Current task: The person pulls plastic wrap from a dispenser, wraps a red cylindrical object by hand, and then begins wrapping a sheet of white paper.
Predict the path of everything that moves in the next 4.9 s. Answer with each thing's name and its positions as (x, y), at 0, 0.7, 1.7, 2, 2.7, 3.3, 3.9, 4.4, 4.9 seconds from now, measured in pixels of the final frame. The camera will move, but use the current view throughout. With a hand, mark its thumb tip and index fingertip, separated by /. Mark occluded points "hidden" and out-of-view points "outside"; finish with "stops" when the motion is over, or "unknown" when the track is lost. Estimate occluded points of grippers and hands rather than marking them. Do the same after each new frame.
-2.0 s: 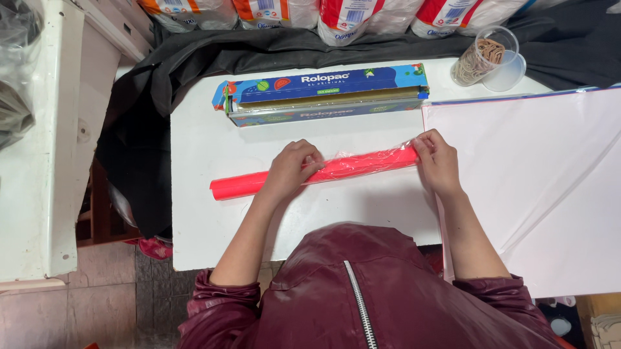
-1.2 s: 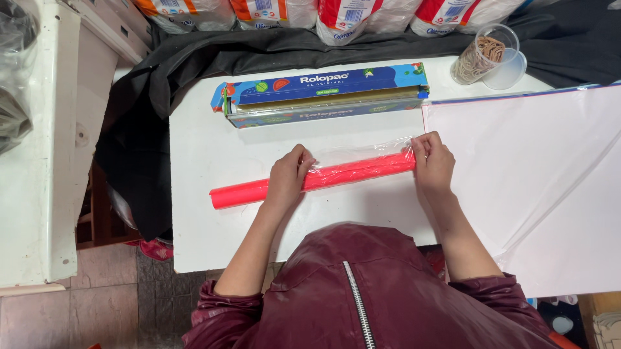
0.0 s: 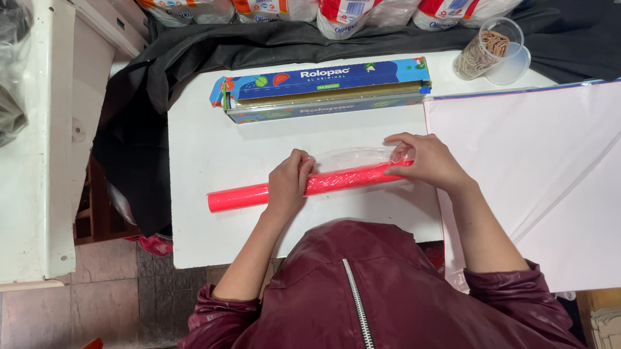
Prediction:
piece of clear plastic wrap: (355, 164) (354, 172) (346, 166) (344, 159) (351, 168) (345, 184) (351, 178) (336, 168) (340, 175)
left hand: (314, 161)/(307, 165) (314, 167)/(306, 174) (304, 154)/(296, 161) (303, 143)/(294, 150) (313, 172)/(295, 165) (331, 213)/(309, 173) (314, 183)/(311, 182) (285, 152)/(275, 156) (300, 204)/(302, 161)
right hand: (386, 173)/(386, 144) (392, 169)/(394, 164) (386, 151)/(393, 149) (388, 141)/(397, 140) (387, 148)/(397, 148) (403, 174)/(407, 172) (398, 157)/(404, 162) (392, 152)/(399, 157) (395, 149)/(403, 153)

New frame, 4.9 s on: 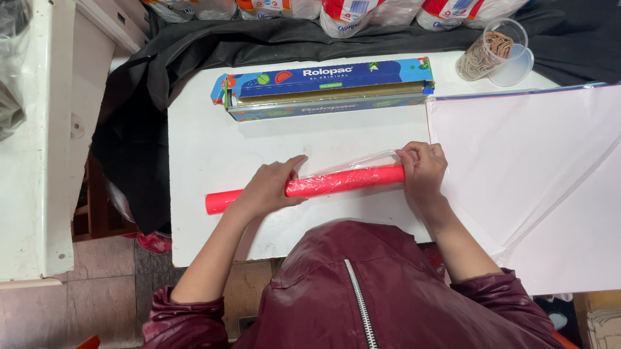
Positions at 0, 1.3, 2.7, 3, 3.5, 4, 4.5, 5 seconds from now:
red paper roll: (308, 187) (309, 174) (307, 177) (308, 178) (314, 167) (305, 171) stops
piece of clear plastic wrap: (342, 174) (349, 167) (336, 174) (338, 175) (352, 163) (344, 164) stops
left hand: (301, 202)/(304, 159) (349, 165)/(341, 168) (312, 188)/(312, 166) (296, 197)/(272, 160) (329, 175)/(337, 153) (310, 178)/(319, 154) stops
right hand: (397, 148)/(405, 152) (401, 158)/(406, 157) (387, 154)/(393, 156) (408, 143)/(401, 151) (425, 155)/(433, 152) (427, 148)/(435, 140) (412, 157)/(428, 141) (427, 143)/(436, 141)

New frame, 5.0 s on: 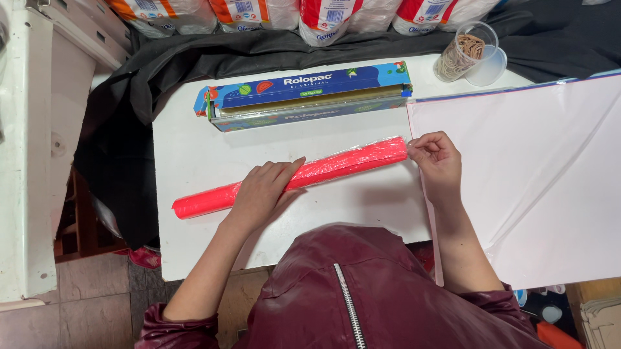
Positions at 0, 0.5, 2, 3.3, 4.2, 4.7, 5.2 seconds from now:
red paper roll: (291, 178) (288, 177) (288, 175) (344, 164) (348, 168) (364, 146) (365, 156)
piece of clear plastic wrap: (328, 168) (327, 171) (327, 167) (371, 157) (367, 157) (383, 132) (382, 138)
left hand: (300, 190)/(303, 161) (289, 180)/(297, 160) (292, 179)/(300, 159) (288, 216)/(280, 153) (315, 208)/(310, 185) (307, 219)/(309, 191) (303, 239)/(325, 220)
right hand: (408, 147)/(417, 145) (399, 180)/(397, 169) (395, 158)/(393, 165) (441, 136)/(442, 129) (432, 109)/(426, 107) (457, 90)/(438, 76) (420, 100)/(411, 84)

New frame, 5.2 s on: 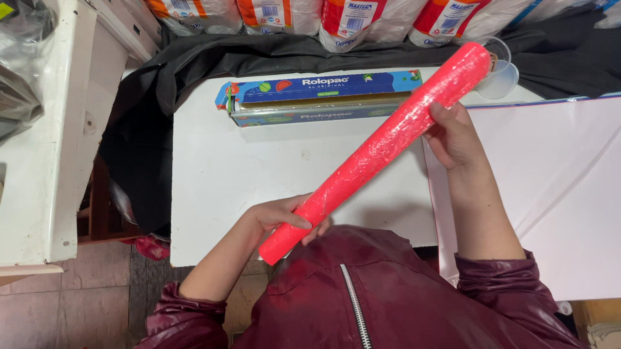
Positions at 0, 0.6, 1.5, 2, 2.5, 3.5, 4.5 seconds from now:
red paper roll: (376, 153) (342, 181) (505, 216) outside outside outside (471, 338)
piece of clear plastic wrap: (393, 137) (361, 157) (532, 213) outside outside outside (469, 332)
left hand: (310, 229)/(333, 214) (341, 211)/(342, 191) (270, 198)/(271, 169) (297, 239)/(301, 217) (308, 267)/(315, 237) (305, 274)/(311, 241) (304, 276)/(310, 242)
right hand: (432, 102)/(424, 88) (381, 126)/(380, 118) outside/(606, 211) unknown

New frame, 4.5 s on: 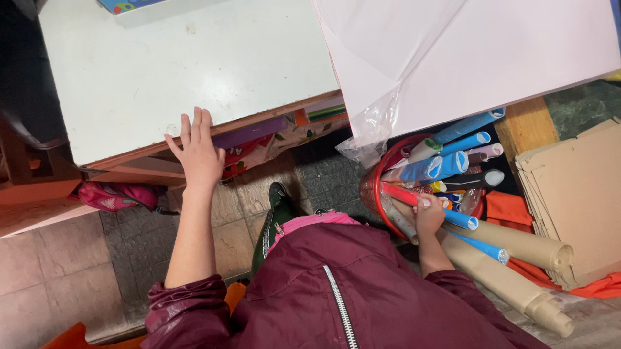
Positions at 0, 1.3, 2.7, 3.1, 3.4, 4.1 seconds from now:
red paper roll: (408, 197) (424, 191) (424, 191) (424, 191) (424, 191) hidden
white and red paper sheet: (466, 50) (448, 16) outside (433, 8) (432, 1) outside
left hand: (214, 151)/(205, 110) (346, 129)/(354, 128) (343, 84)/(350, 83) (326, 47)/(325, 46) (330, 40)/(326, 38) (334, 62)/(334, 62)
right hand: (417, 197)/(422, 192) (392, 145)/(388, 151) (347, 112)/(356, 111) (351, 130)/(353, 130) (337, 118)/(354, 105) (329, 65)/(344, 61)

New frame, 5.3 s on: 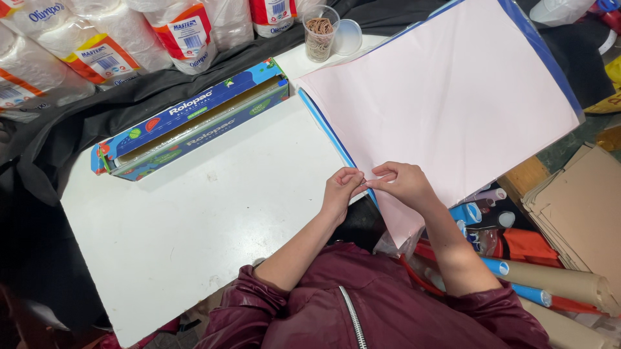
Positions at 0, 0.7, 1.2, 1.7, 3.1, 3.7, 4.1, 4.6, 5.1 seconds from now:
white and red paper sheet: (441, 114) (440, 114) (441, 115) (443, 116) (410, 130) (395, 129) (385, 136) (383, 138) (381, 139)
left hand: (362, 173)/(361, 173) (362, 171)/(361, 172) (362, 174)/(360, 176) (360, 179)/(359, 179) (285, 90)/(282, 84) (225, 108)/(228, 112) (158, 148)/(157, 149) (113, 172)/(110, 169) (225, 131)/(213, 106)
right hand: (367, 183)/(375, 174) (365, 185)/(375, 174) (362, 181)/(374, 178) (369, 177)/(378, 174) (389, 178)/(396, 184) (401, 173)/(400, 176) (397, 163)/(403, 172) (394, 162)/(398, 172) (393, 170)/(397, 177)

